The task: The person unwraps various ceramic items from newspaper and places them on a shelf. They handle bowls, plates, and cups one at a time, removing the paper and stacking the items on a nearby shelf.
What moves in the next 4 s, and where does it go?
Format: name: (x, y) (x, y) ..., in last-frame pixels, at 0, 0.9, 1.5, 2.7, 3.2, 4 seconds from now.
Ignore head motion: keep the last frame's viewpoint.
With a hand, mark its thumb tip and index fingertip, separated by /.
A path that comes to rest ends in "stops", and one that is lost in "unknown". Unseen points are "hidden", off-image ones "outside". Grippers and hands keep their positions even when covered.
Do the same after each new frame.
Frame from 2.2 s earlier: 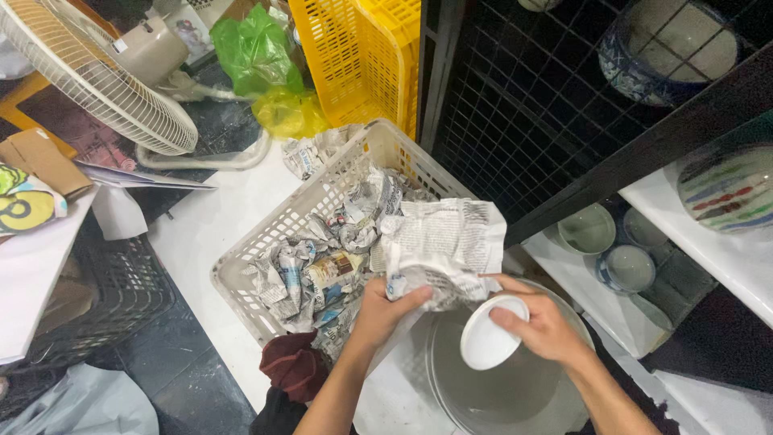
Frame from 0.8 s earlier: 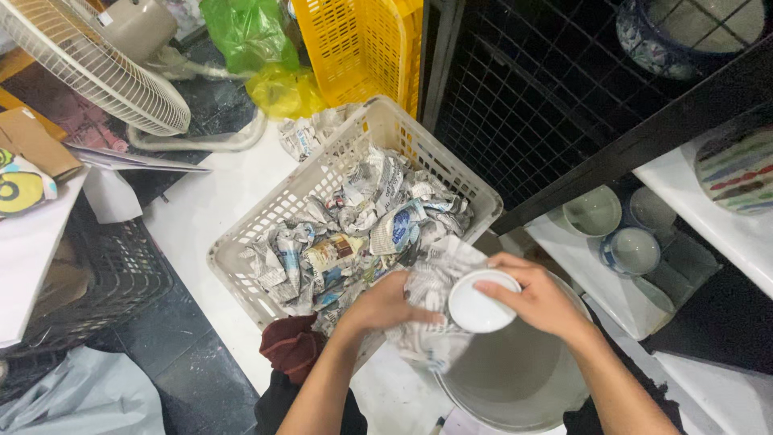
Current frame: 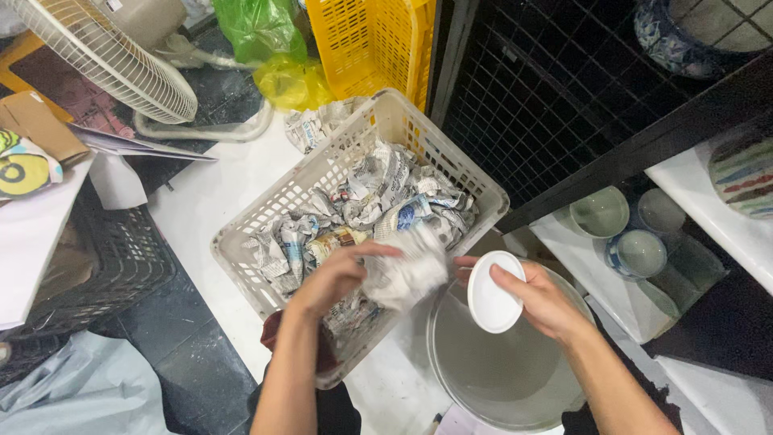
small white bowl: (495, 291) (492, 273) outside outside outside outside
black-and-white newspaper sheet: (405, 268) (285, 241) hidden hidden hidden hidden
left hand: (368, 283)/(395, 255) (341, 220)/(333, 201) outside outside outside outside
right hand: (492, 269)/(466, 265) (507, 279)/(491, 258) outside (676, 334)/(691, 306) (633, 328)/(646, 292) (584, 329)/(612, 295)

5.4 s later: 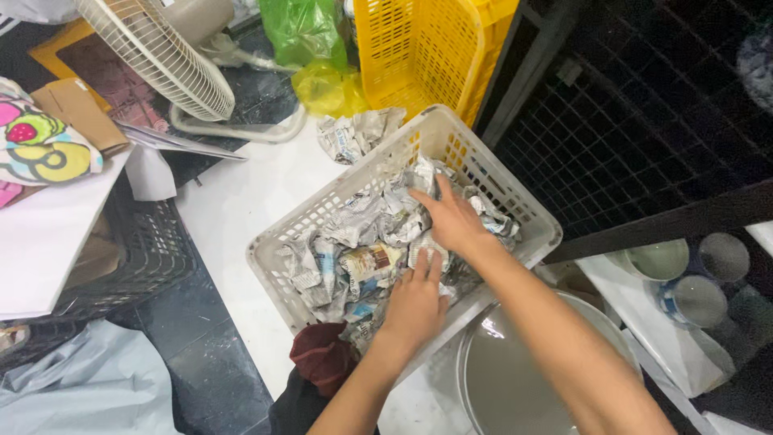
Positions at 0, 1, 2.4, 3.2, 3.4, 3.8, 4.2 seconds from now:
newspaper sheet with blue lettering: hidden (475, 208) (525, 300) (549, 323) (537, 320) (530, 316) (542, 307)
left hand: (446, 302)/(433, 254) (452, 308)/(435, 253) (525, 304)/(526, 288) (514, 311)/(524, 287) (521, 308)/(536, 289) (528, 334)/(530, 298) (536, 353)/(535, 283)
right hand: (442, 222)/(412, 191) (489, 225)/(469, 217) (543, 319)/(553, 287) (571, 331)/(575, 312) (558, 332)/(551, 323) (564, 354)/(559, 280) (548, 305)/(546, 287)

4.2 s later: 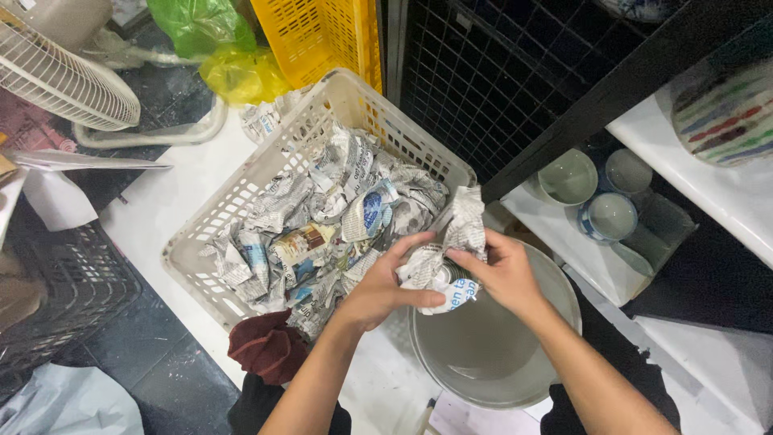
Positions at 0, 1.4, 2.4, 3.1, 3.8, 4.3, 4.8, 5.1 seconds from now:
green striped small dish: (444, 271) (441, 271) (433, 252) (437, 242) (436, 253) (438, 250) (448, 257) (471, 257)
newspaper sheet with blue lettering: (447, 260) (460, 236) (472, 227) (485, 223) (470, 224) (448, 210) (448, 232) (448, 287)
left hand: (439, 303)/(436, 238) (441, 299)/(438, 249) (412, 249)/(409, 231) (412, 250)/(409, 227) (423, 267)/(427, 246) (426, 266)/(415, 252) (413, 254)/(428, 245) (430, 284)/(435, 264)
right hand: (454, 256)/(452, 240) (454, 261)/(451, 238) (450, 254)/(447, 238) (463, 245)/(460, 232) (455, 252)/(455, 231) (446, 277)/(463, 238) (479, 259)/(468, 254) (505, 268)/(497, 253)

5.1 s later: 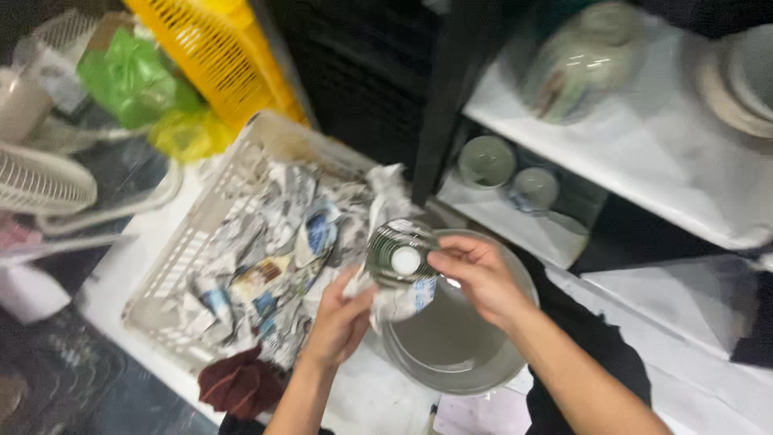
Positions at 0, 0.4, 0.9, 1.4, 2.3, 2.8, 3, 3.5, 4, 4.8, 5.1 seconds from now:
green striped small dish: (403, 255) (463, 276) (749, 172) outside outside outside outside hidden hidden hidden hidden
newspaper sheet with blue lettering: (396, 288) (495, 341) (508, 311) (472, 315) (494, 323) (478, 289) (389, 222) (259, 259) (185, 323) (112, 312) (129, 309)
left hand: (378, 287)/(381, 268) (446, 326)/(445, 286) (455, 339)/(464, 310) (432, 345)/(447, 309) (458, 342)/(465, 327) (438, 328)/(446, 285) (400, 283)/(377, 231) (296, 269)/(303, 251) (200, 296)/(231, 294) (180, 316)/(178, 309) (178, 312)/(174, 296)
right hand: (437, 259)/(429, 247) (496, 279)/(486, 274) (770, 224)/(767, 202) (766, 120)/outside (740, 106)/outside (613, 183)/(639, 158) (427, 261)/(459, 212) (333, 258)/(336, 221) (292, 281)/(278, 284) (202, 308)/(195, 287) (207, 322)/(213, 301)

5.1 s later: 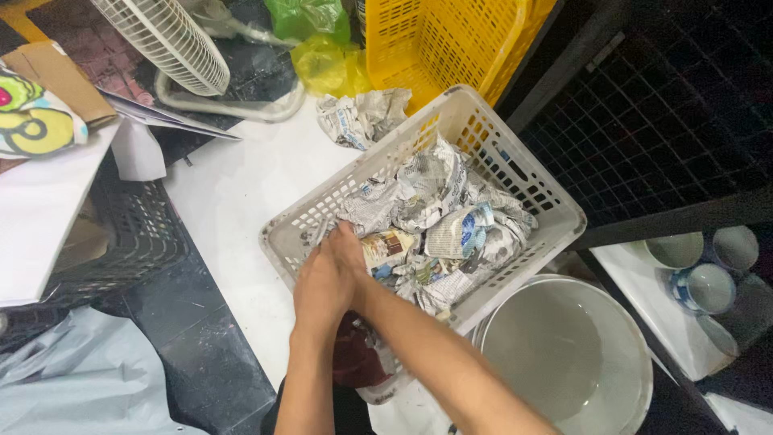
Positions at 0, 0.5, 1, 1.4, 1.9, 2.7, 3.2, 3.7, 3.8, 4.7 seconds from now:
blue-rimmed white dish: hidden hidden hidden hidden hidden (535, 270) (546, 284) (559, 297) (563, 303) (566, 295)
newspaper sheet with blue lettering: (319, 239) (336, 256) (336, 256) (336, 256) (336, 256) hidden hidden hidden hidden hidden
newspaper sheet with colour pictures and red lettering: (459, 232) (447, 240) (443, 238) (444, 236) (442, 237) (536, 289) (535, 298) (530, 307) (549, 284) (561, 239)
left hand: (341, 256)/(331, 235) (378, 243)/(354, 228) (438, 269)/(429, 249) (434, 272)/(424, 258) (431, 279)/(418, 239) (540, 287)/(544, 281) (549, 301)/(550, 279) (560, 297)/(556, 284) (569, 315)/(563, 286) (569, 307)/(564, 277)
right hand: (325, 265)/(332, 245) (456, 250)/(437, 227) (445, 258)/(453, 219) (448, 261)/(448, 218) (432, 258)/(449, 210) (569, 302)/(554, 293) (583, 338)/(605, 290) (606, 312)/(607, 300) (617, 298)/(614, 291) (628, 294)/(652, 266)

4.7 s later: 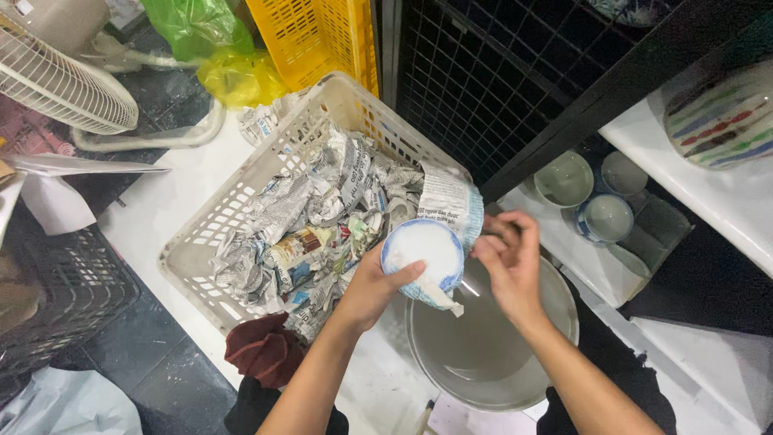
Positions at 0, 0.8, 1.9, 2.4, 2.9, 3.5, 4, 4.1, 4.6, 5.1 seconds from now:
blue-rimmed white dish: (423, 256) (477, 245) (524, 297) (514, 354) (479, 364) (493, 317) (616, 332) (634, 330) outside outside
newspaper sheet with colour pictures and red lettering: (449, 205) (448, 236) (455, 234) (443, 278) (419, 256) (473, 255) (607, 263) (625, 257) (655, 231) (653, 268)
left hand: (422, 266)/(424, 240) (429, 280)/(417, 222) (445, 288)/(447, 274) (417, 257)/(411, 250) (411, 248)/(391, 224) (454, 286)/(456, 285) (571, 277)/(586, 258) (614, 279)/(616, 257) (665, 237)/(655, 232) (654, 272)/(644, 261)
right hand: (478, 243)/(498, 211) (491, 225)/(477, 229) (518, 259)/(504, 269) (487, 320)/(479, 329) (459, 337)/(461, 334) (507, 285)/(494, 288) (655, 305)/(621, 296) (683, 304)/(649, 298) outside outside

